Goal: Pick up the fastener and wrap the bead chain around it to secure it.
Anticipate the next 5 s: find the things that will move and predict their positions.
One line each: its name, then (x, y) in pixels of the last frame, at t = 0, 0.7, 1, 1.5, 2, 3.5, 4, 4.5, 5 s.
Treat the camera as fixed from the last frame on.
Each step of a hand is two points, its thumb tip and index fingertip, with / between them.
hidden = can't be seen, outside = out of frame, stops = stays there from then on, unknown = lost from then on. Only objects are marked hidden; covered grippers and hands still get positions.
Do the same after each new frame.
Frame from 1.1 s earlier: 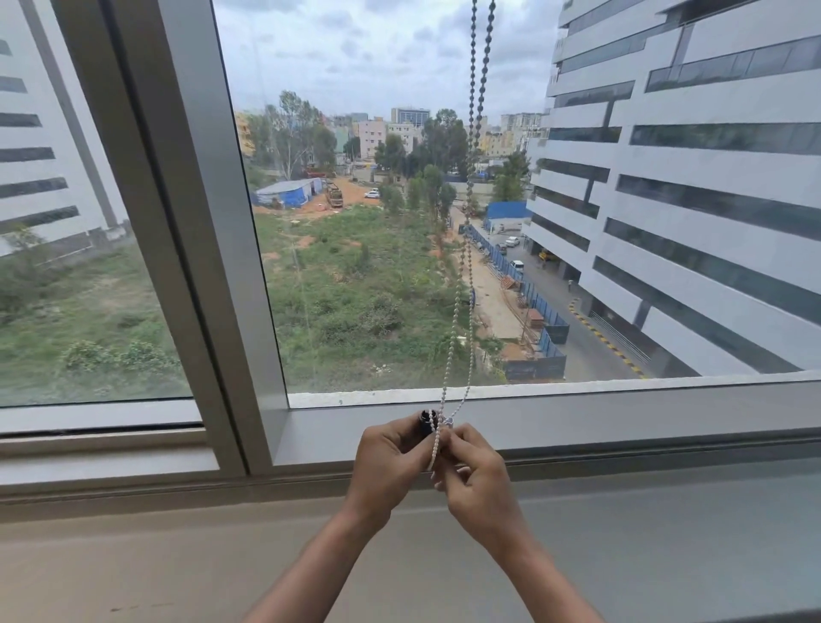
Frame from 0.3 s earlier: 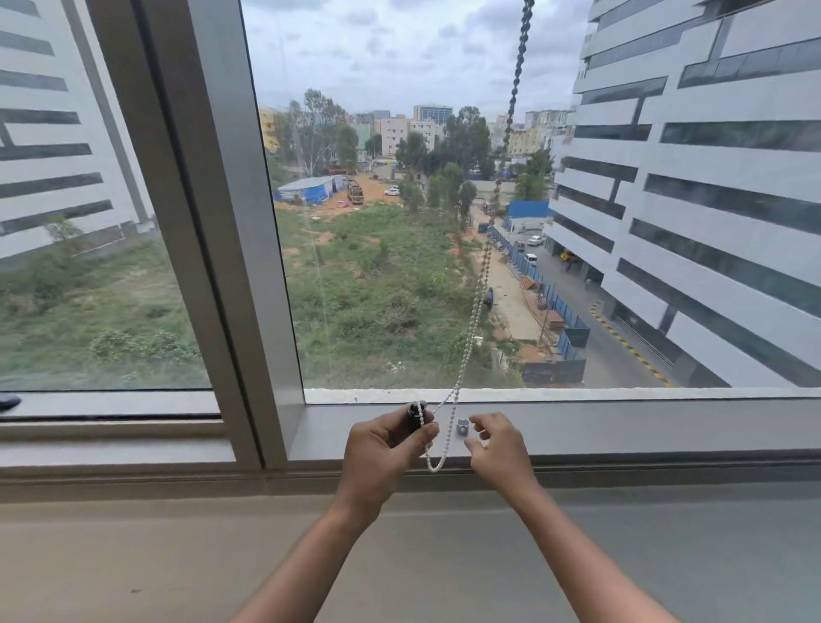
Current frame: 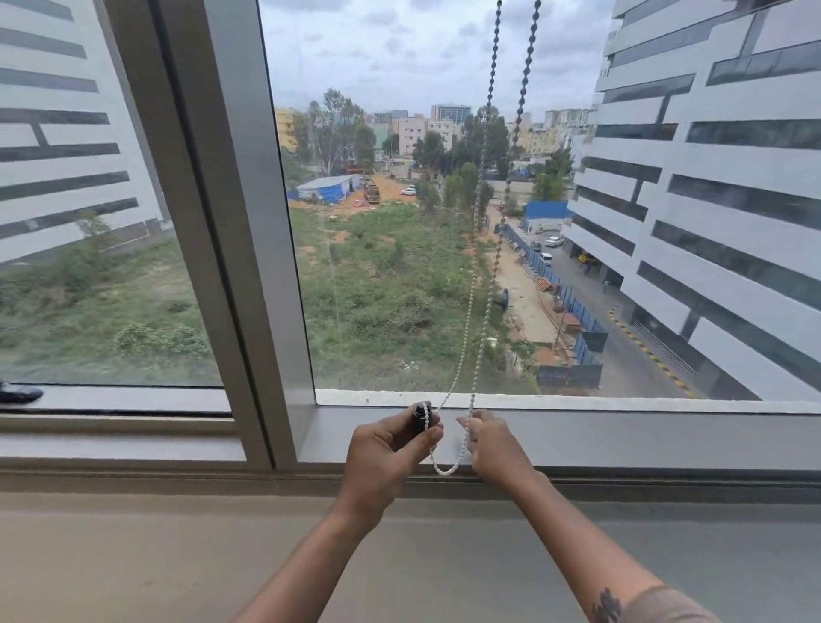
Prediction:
white bead chain: (488, 302) (500, 299) (503, 299) (528, 303) (506, 304) (520, 303) (532, 305) (526, 311) (531, 312)
black chain weight: (422, 415) (421, 410) (430, 415) (433, 421) (428, 429) (426, 429) (430, 433) stops
small clear plastic fastener: (468, 428) (461, 420) (461, 395) (433, 405) (422, 418) (417, 418) (420, 424) (424, 429) (421, 430)
left hand: (438, 434)/(440, 421) (432, 431)/(430, 402) (436, 437)/(434, 404) (442, 444)/(437, 413) (444, 452)/(436, 415) (443, 452)/(437, 413) (448, 457)/(443, 420) stops
right hand: (477, 443)/(462, 417) (463, 422)/(460, 413) (463, 400)/(458, 382) (454, 400)/(436, 381) (442, 407)/(423, 392) (443, 401)/(419, 390) (446, 403)/(420, 393) stops

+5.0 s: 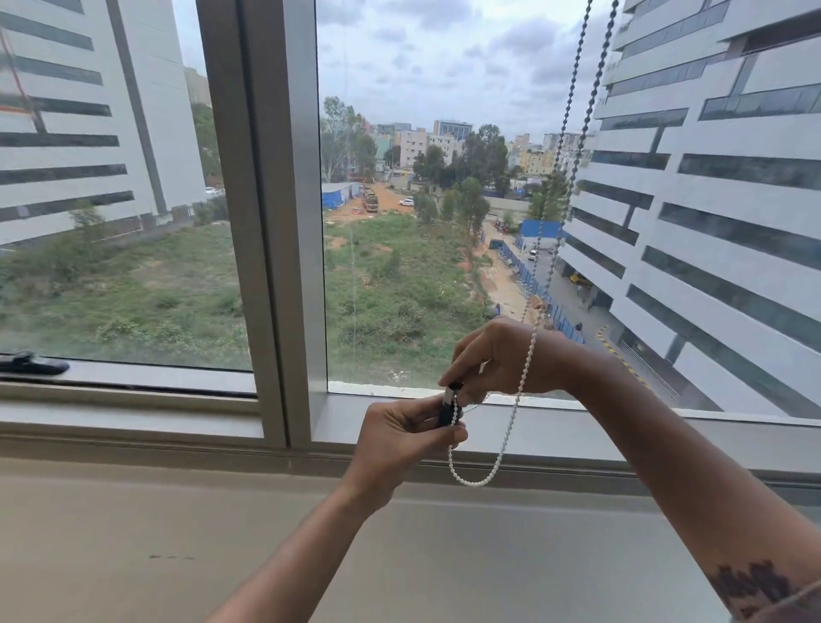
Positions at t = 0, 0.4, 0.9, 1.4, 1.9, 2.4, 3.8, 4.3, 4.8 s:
white bead chain: (540, 308) (529, 306) (499, 303) (490, 304) (573, 316) (500, 318) (483, 317) (483, 310) (495, 316)
black chain weight: (449, 414) (442, 410) (439, 407) (438, 408) (438, 415) (440, 463) (435, 484) (455, 477) (478, 482)
small clear plastic fastener: (449, 396) (443, 395) (440, 393) (437, 394) (437, 401) (440, 446) (440, 467) (458, 460) (479, 468)
left hand: (462, 434)/(458, 401) (455, 429)/(453, 399) (453, 427)/(450, 399) (452, 427)/(455, 404) (451, 433)/(453, 408) (452, 481)/(450, 443) (426, 505)/(426, 459) (444, 509)/(442, 460) (468, 520)/(466, 468)
right hand: (464, 388)/(442, 377) (457, 388)/(436, 375) (449, 386)/(429, 377) (446, 388)/(430, 381) (442, 397)/(435, 385) (454, 449)/(455, 445) (437, 490)/(430, 471) (456, 484)/(450, 464) (476, 494)/(469, 474)

